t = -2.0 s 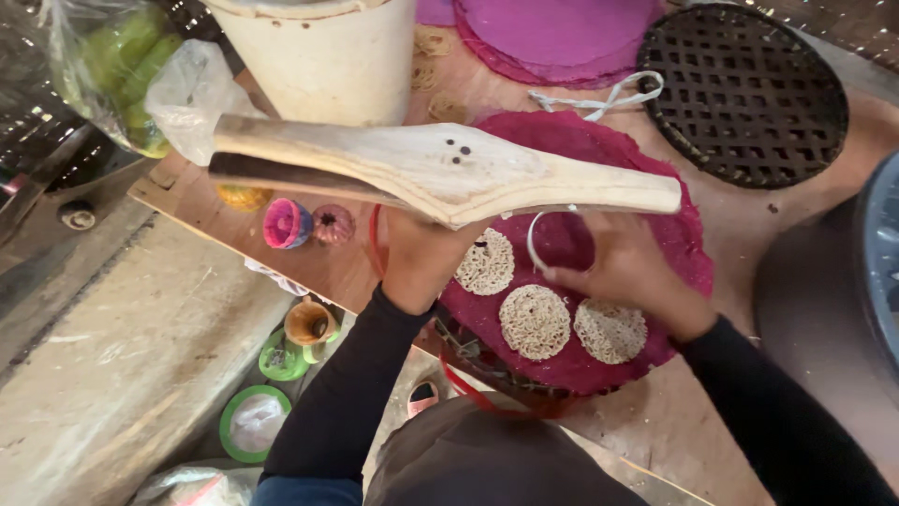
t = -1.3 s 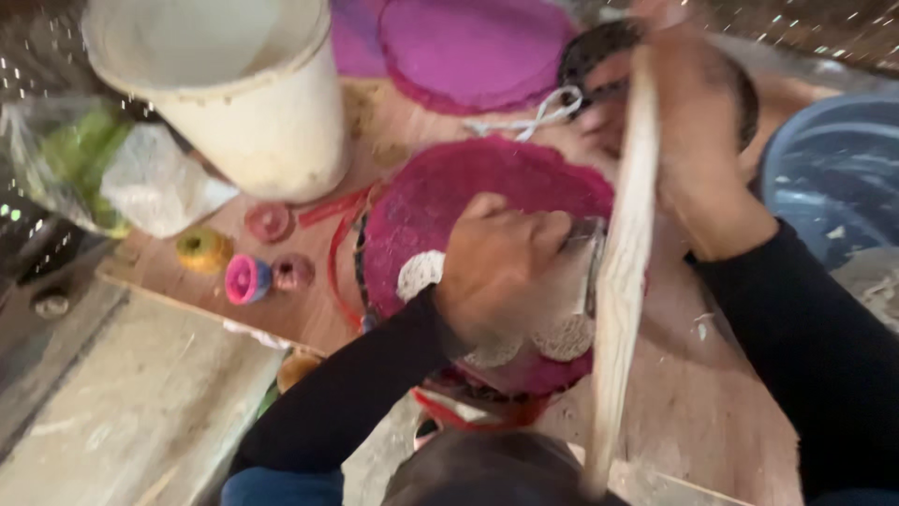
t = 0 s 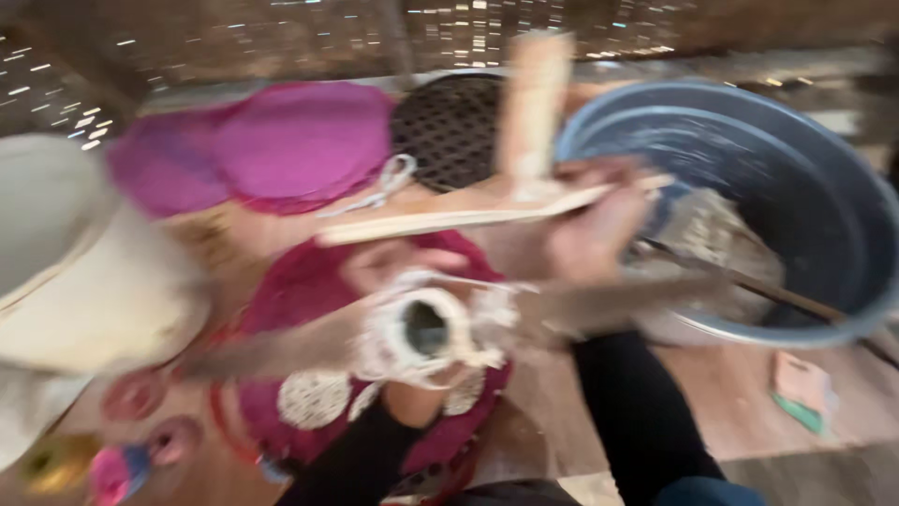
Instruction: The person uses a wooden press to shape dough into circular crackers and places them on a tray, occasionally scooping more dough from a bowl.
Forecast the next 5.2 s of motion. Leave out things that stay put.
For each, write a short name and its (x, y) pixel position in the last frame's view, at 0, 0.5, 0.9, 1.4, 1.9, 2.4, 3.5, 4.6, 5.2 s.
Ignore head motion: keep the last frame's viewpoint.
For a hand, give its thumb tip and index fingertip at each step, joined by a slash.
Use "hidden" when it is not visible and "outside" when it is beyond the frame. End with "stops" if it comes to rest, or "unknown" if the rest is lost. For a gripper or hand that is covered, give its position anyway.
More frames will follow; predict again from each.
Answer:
pale wooden press plunger: (523, 197) (478, 180) (418, 197) (441, 199) (451, 194) (446, 196) (298, 163) (346, 168) (259, 201)
metal press barrel with dark wooden handles: (426, 330) (305, 284) (366, 274) (400, 260) (405, 279) (422, 298) (385, 193) (430, 237) (284, 303)
long dough knife: (737, 278) (737, 278) (719, 239) (742, 226) (679, 261) (698, 271) (546, 197) (505, 243) (661, 283)
left hand: (505, 364)/(421, 271) (488, 293)/(401, 245) (458, 252)/(378, 218) (442, 235)/(377, 208) (431, 213)/(374, 193) (442, 205)/(398, 189) (399, 177)/(356, 147) (420, 192)/(386, 189) (227, 264)/(209, 224)
right hand: (637, 157)/(615, 178) (589, 174)/(558, 164) (749, 257)/(736, 245) (777, 228)/(762, 235) (693, 260)/(686, 270) (713, 269)/(698, 276) (616, 210)/(610, 173) (579, 278)/(556, 236) (503, 287)/(490, 268)

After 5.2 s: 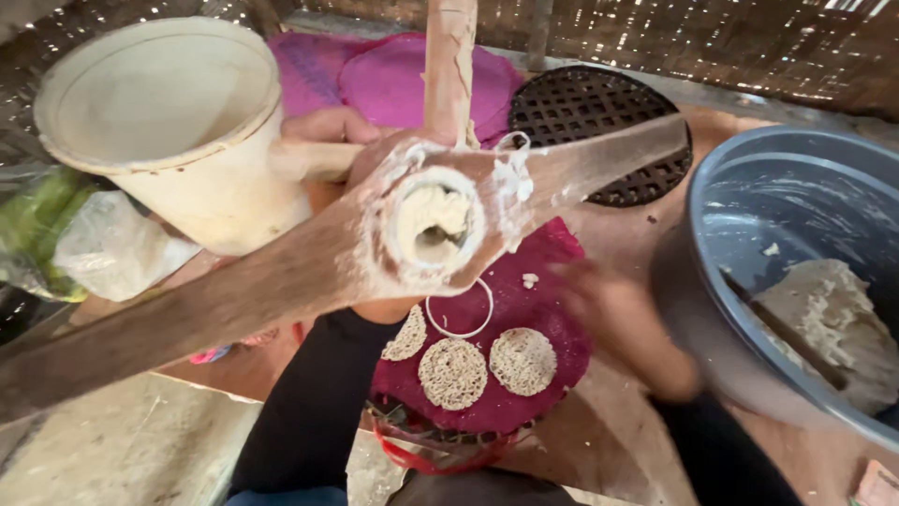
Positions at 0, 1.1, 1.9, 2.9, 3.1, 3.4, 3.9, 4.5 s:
pale wooden press plunger: (442, 126) (432, 166) (672, 266) (585, 205) (522, 224) (496, 236) (500, 254) (451, 243)
metal press barrel with dark wooden handles: (428, 225) (420, 246) (446, 309) (476, 253) (469, 265) (454, 271) (467, 286) (425, 267)
left hand: (401, 172)/(391, 135) (435, 241)/(405, 182) (472, 312)/(442, 279) (267, 133)/(357, 92) (277, 127)/(356, 100) (308, 157)/(339, 169) (322, 176)/(338, 200) (286, 167)/(303, 188)
right hand: (589, 294)/(581, 271) (692, 215)/(701, 218) (677, 293)/(640, 251) (644, 269)/(605, 282) (608, 252)/(584, 294) (568, 253)/(545, 295) (566, 267)/(575, 304) (500, 261)/(541, 299)

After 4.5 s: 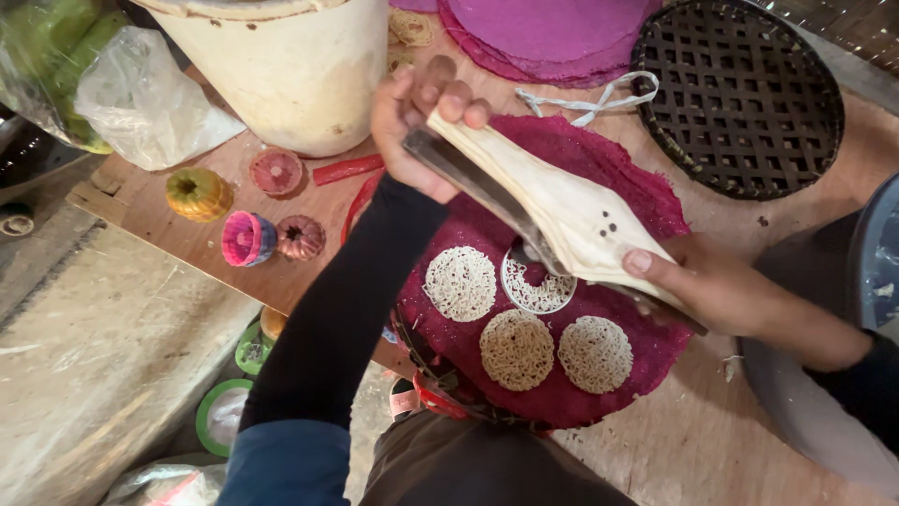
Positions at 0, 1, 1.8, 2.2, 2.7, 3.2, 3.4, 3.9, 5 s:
pale wooden press plunger: (583, 222) (655, 213) (538, 180) (558, 189) (574, 172) (827, 252) (761, 273) (704, 267) (727, 232)
metal press barrel with dark wooden handles: (541, 242) (590, 226) (489, 233) (503, 232) (530, 231) (733, 280) (692, 289) (657, 287) (669, 244)
white ring mold: (539, 277) (539, 277) (540, 276) (539, 275) (618, 287) stops
left hand: (406, 71)/(419, 105) (478, 240)/(592, 138) (557, 253)/(547, 190) (569, 250)/(564, 193) (594, 250)/(581, 187) (711, 209)/(824, 110) (602, 40)/(661, 101) (568, 96)/(576, 126) (651, 288)/(668, 224)
right hand: (628, 256)/(652, 305) (714, 276)/(672, 276) (547, 280)/(537, 249) (507, 304)/(548, 237) (617, 307)/(640, 238) (840, 359)/(765, 337) (782, 306)/(732, 343) (739, 279)/(722, 343) (788, 269)/(779, 324)

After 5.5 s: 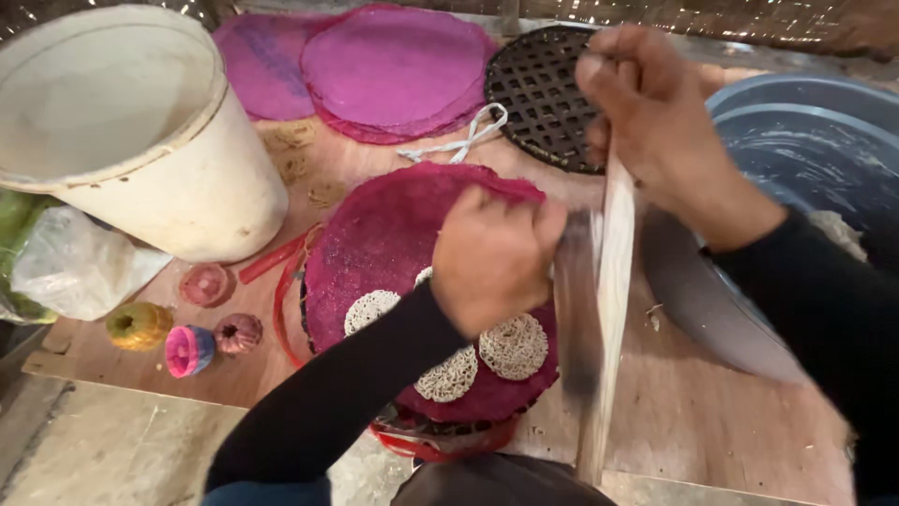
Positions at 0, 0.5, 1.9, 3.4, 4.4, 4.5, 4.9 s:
pale wooden press plunger: (612, 274) (797, 343) (440, 203) (591, 114) (463, 91) (478, 98) (484, 82)
metal press barrel with dark wooden handles: (573, 274) (474, 313) (437, 340) (658, 221) (539, 139) (559, 152) (562, 124)
long dough knife: hidden (726, 266) (810, 214) (817, 242) (635, 243) (694, 202) (699, 282)
left hand: (535, 251)/(542, 225) (493, 360)/(487, 326) (385, 260)/(369, 228) (672, 183)/(667, 160) (568, 102)/(518, 80) (589, 106)/(532, 82) (577, 108)/(525, 70)
right hand: (598, 78)/(604, 62) (671, 166)/(695, 147) (872, 216)/(858, 219) (896, 236)/(873, 218) (701, 295)/(679, 276) (731, 272)/(706, 256) (765, 343)/(742, 319)

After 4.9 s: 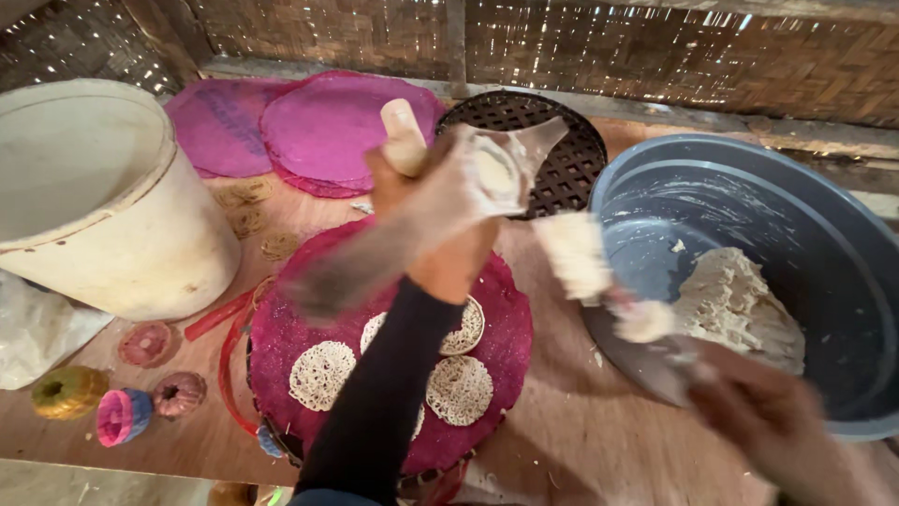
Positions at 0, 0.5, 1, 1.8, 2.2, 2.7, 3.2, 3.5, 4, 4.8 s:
pale wooden press plunger: (403, 145) (529, 368) (648, 299) (548, 268) (538, 251) (507, 280) (489, 282) (479, 273) (467, 251) (188, 291)
metal press barrel with dark wooden handles: (478, 180) (357, 248) (425, 340) (471, 309) (475, 289) (466, 301) (452, 311) (435, 288) (391, 282) (159, 354)
long dough knife: (635, 316) (725, 334) (725, 334) (725, 334) (725, 334) (725, 334) (725, 334) (725, 334) (725, 334) hidden
left hand: (491, 165)/(439, 134) (399, 223)/(417, 179) (460, 354)/(436, 322) (485, 331)/(475, 309) (306, 126)/(393, 104) (350, 163)/(375, 174) (325, 177)/(351, 188) (282, 152)/(348, 136) (420, 279)/(408, 268) (228, 342)/(203, 305)
right hand: (693, 372)/(674, 350) (597, 368)/(582, 350) (619, 325)/(597, 292) (542, 354)/(528, 331) (627, 306)/(580, 329) (561, 313)/(565, 354) (541, 311)/(569, 366) (533, 318)/(533, 341) (467, 324)/(477, 302) (422, 363)/(417, 293)

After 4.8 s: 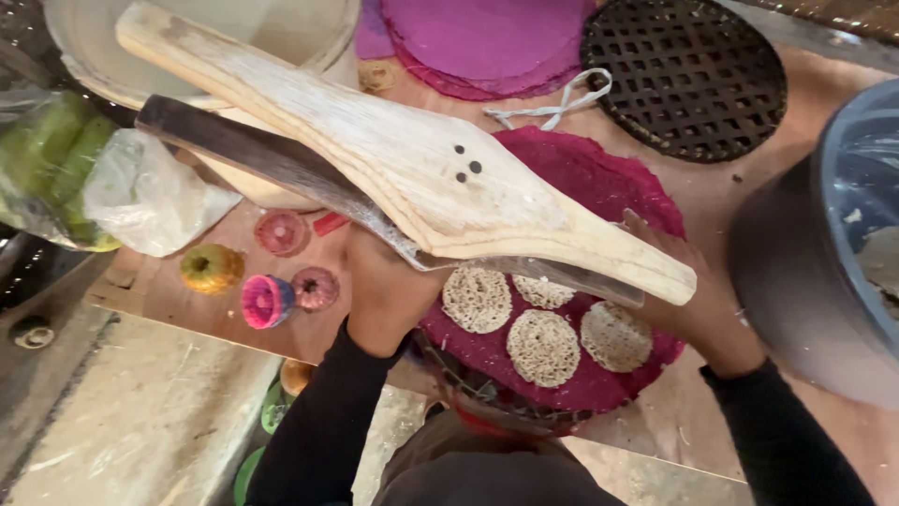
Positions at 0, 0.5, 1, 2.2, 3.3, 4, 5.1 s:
pale wooden press plunger: (435, 176) (367, 214) (572, 152) (524, 161) (486, 156) (351, 228) (411, 249)
metal press barrel with dark wooden handles: (400, 239) (313, 258) (498, 187) (491, 198) (452, 174) (324, 281) (381, 294)
white ring mold: (616, 263) (616, 263) (616, 263) (616, 263) (616, 263) (471, 228) (521, 212)
left hand: (472, 238)/(444, 194) (387, 238)/(355, 199) (492, 245)/(493, 169) (332, 101)/(358, 101) (295, 86)/(336, 94) (360, 259)/(365, 198) (461, 267)/(450, 221)
right hand: (605, 293)/(620, 219) (444, 230)/(438, 163) (621, 233)/(567, 201) (570, 164)/(586, 211) (533, 173)/(555, 186) (445, 231)/(441, 176) (704, 175)/(693, 130)

